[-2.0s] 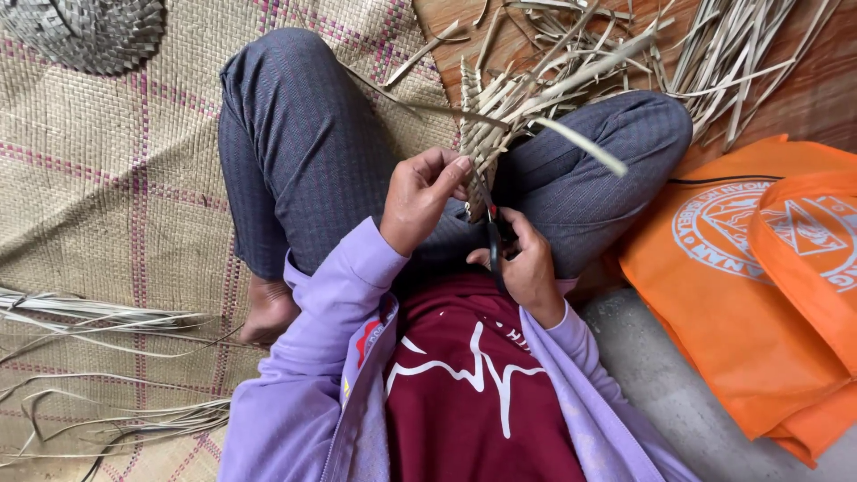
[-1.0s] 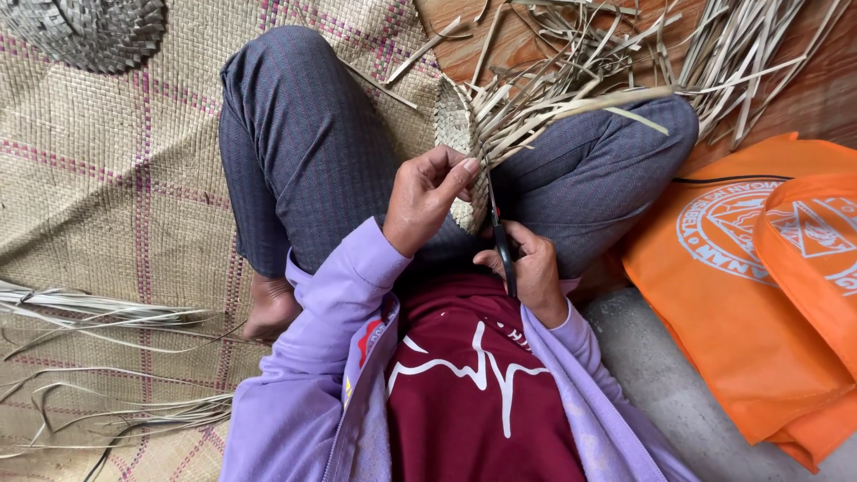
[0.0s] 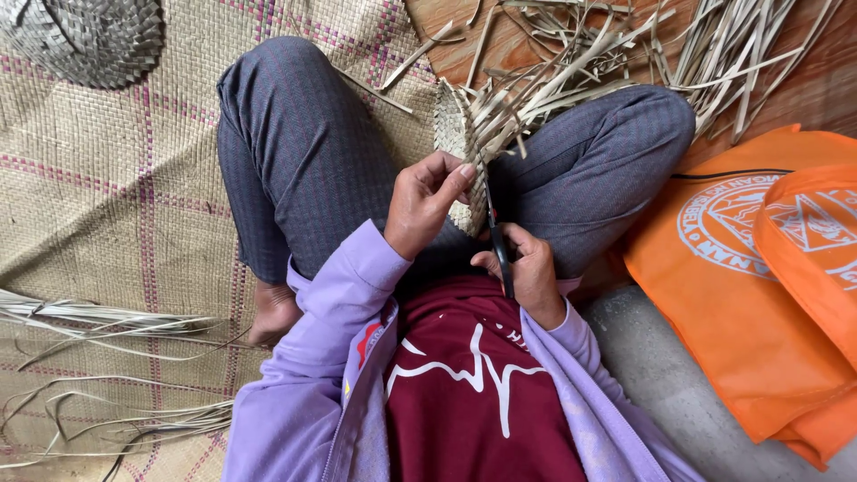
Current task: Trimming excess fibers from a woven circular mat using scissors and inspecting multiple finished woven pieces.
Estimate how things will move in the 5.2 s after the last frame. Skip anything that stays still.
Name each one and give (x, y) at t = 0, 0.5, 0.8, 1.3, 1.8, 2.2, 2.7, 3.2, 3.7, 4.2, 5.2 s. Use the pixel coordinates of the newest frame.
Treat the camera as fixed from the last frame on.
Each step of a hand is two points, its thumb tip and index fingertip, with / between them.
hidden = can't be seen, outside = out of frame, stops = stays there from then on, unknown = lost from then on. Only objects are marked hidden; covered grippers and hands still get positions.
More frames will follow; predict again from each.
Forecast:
round woven straw bowl: (459, 150) (462, 148) (462, 151) (471, 154) (468, 151) (462, 156) (444, 97) (472, 118) (471, 138) (463, 146) (447, 150)
black and red scissors: (494, 225) (498, 224) (497, 226) (498, 227) (497, 226) (488, 226) (558, 221) (494, 246) (597, 226) (492, 233) (492, 227)
left hand: (471, 168)/(471, 180) (477, 171)/(476, 182) (474, 173)/(474, 183) (478, 172)/(473, 185) (472, 168)/(468, 179) (464, 182)/(452, 170) (476, 177)/(465, 179) (477, 181)/(468, 184) (463, 170)/(458, 175) (445, 161)/(446, 172) (469, 178)/(468, 185)
right hand: (474, 255)/(486, 241) (477, 255)/(488, 244) (477, 254)/(487, 244) (474, 253)/(489, 243) (474, 261)/(489, 239) (461, 264)/(481, 226) (528, 240)/(538, 208) (463, 310)/(469, 221) (527, 250)/(569, 185) (463, 271)/(499, 222) (465, 268)/(483, 219)

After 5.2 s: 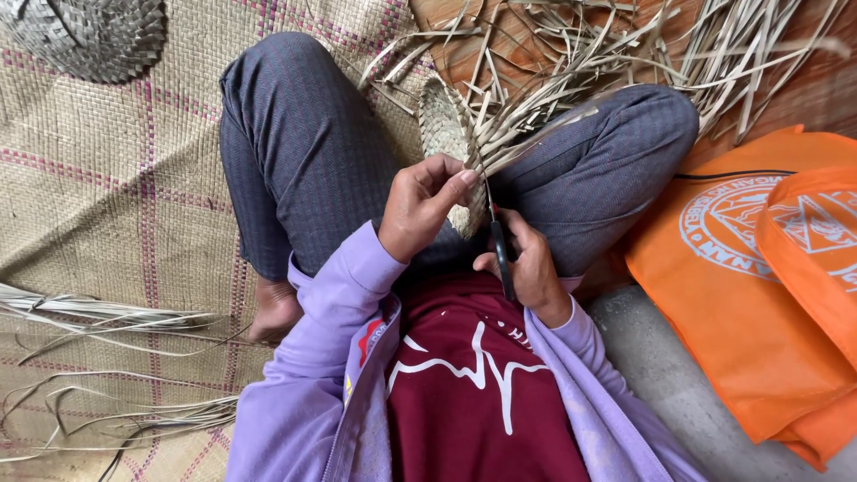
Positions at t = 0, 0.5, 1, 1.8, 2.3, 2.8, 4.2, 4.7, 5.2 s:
round woven straw bowl: (451, 147) (449, 149) (446, 149) (447, 148) (448, 149) (464, 153) (468, 158) stops
right hand: (469, 266)/(486, 217) (471, 252)/(491, 224) (473, 252)/(490, 228) (472, 252)/(486, 235) (471, 252)/(485, 237) (473, 258)/(487, 239) stops

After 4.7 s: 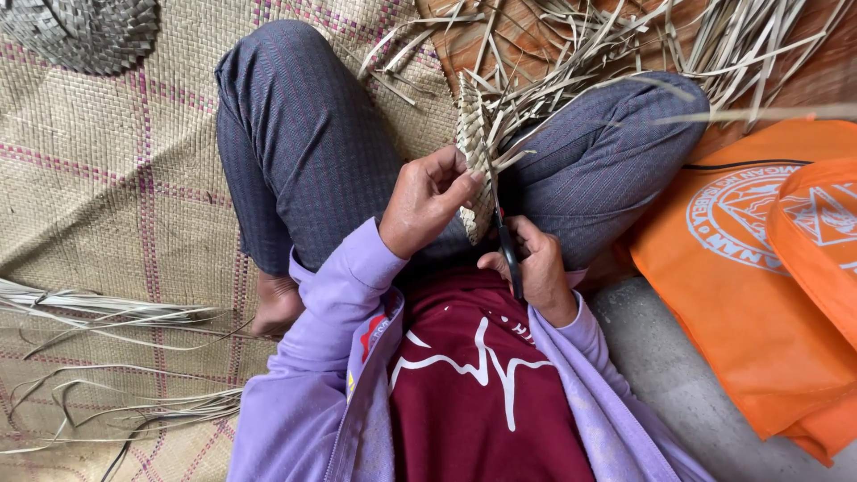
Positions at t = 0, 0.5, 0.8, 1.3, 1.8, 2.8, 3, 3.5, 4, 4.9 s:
left hand: (481, 176)/(476, 188) (483, 177)/(477, 186) (480, 176)/(475, 186) (481, 178)/(474, 179) (483, 184)/(476, 188) (492, 180)/(475, 193) (490, 181)/(474, 198) (481, 171)/(464, 200) (478, 173)/(462, 202) (485, 183)/(466, 207)
right hand: (479, 255)/(495, 234) (481, 256)/(497, 236) (482, 261)/(501, 230) (475, 256)/(506, 226) (482, 257)/(501, 232) (476, 261)/(514, 211) (470, 262)/(508, 213) (479, 262)/(502, 226) stops

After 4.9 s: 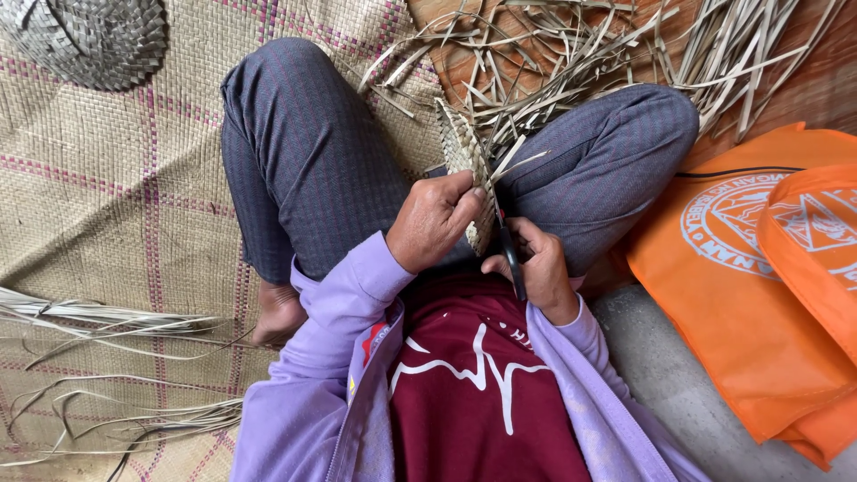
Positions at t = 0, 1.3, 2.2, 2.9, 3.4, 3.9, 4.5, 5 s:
round woven straw bowl: (466, 167) (264, 26) (160, 104) (366, 23) (252, 38) (182, 70) (144, 7) (111, 28)
black and red scissors: (505, 228) (514, 167) outside outside stops
left hand: (481, 188)/(462, 212) (258, 118)/(248, 109) (245, 167)/(221, 173) (247, 110)/(205, 74) (215, 110)/(190, 103) (154, 126)/(125, 141) (214, 22)/outside outside
right hand: (478, 263)/(496, 237) (503, 202)/(517, 159) (281, 15)/outside (466, 3)/outside outside (411, 72)/(409, 68) (412, 64)/(411, 65) (412, 61)/(412, 63)

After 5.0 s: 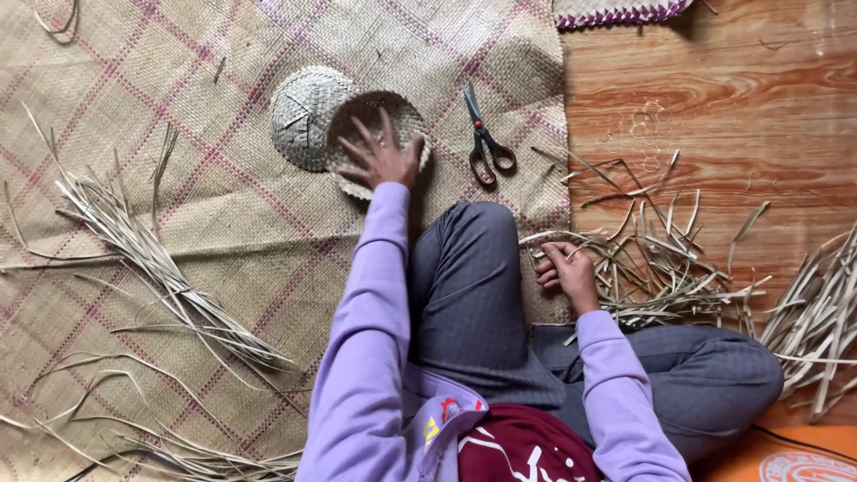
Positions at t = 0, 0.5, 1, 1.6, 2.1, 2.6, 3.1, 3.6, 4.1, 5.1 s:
round woven straw bowl: (379, 145) (383, 148) (389, 143) (402, 169) (402, 169) (402, 169) (402, 169) (402, 169) (402, 169) (387, 169)
round woven straw bowl: (313, 116) (313, 116) (313, 116) (313, 116) (313, 116) (313, 116) (314, 159) (258, 136) (277, 174) (277, 174)
left hand: (421, 134)/(384, 106) (295, 182)/(296, 164) (372, 184)/(367, 187) (387, 218)/(347, 223) (326, 182)/(310, 177) (350, 160)/(320, 123) (355, 182)/(339, 155) (289, 164)/(243, 145) (252, 237)/(235, 238) (381, 197)/(358, 187)
right hand: (549, 247)/(545, 246) (616, 241)/(572, 240) (593, 242)/(563, 244) (589, 243)/(560, 245) (587, 246)/(561, 248) (588, 245)/(565, 247) (583, 242)/(562, 244) (582, 241)/(561, 243) (582, 244)/(561, 246) (574, 243)/(555, 246)

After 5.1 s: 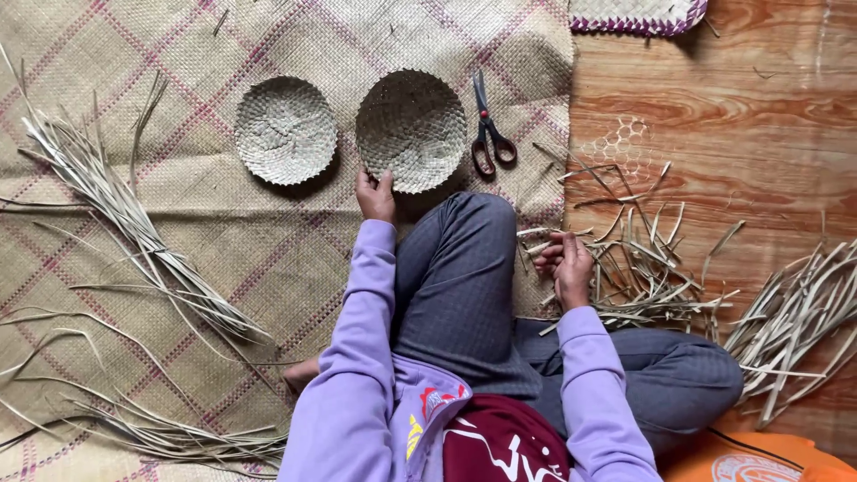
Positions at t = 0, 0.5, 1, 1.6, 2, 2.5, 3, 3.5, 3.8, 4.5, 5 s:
round woven straw bowl: (285, 130) (285, 130) (285, 130) (337, 110) (411, 113) (415, 122) (409, 118) (413, 116) (413, 116) (438, 143) (434, 141)
left hand: (390, 168)/(367, 156) (365, 181)/(373, 174) (309, 174)/(301, 188) (330, 161)/(320, 160) (376, 153)/(366, 148) (374, 156)/(363, 151) (378, 160)/(355, 146) (377, 154)/(360, 145) (380, 114)/(348, 96) (405, 111)/(400, 99) (391, 122)/(387, 112)

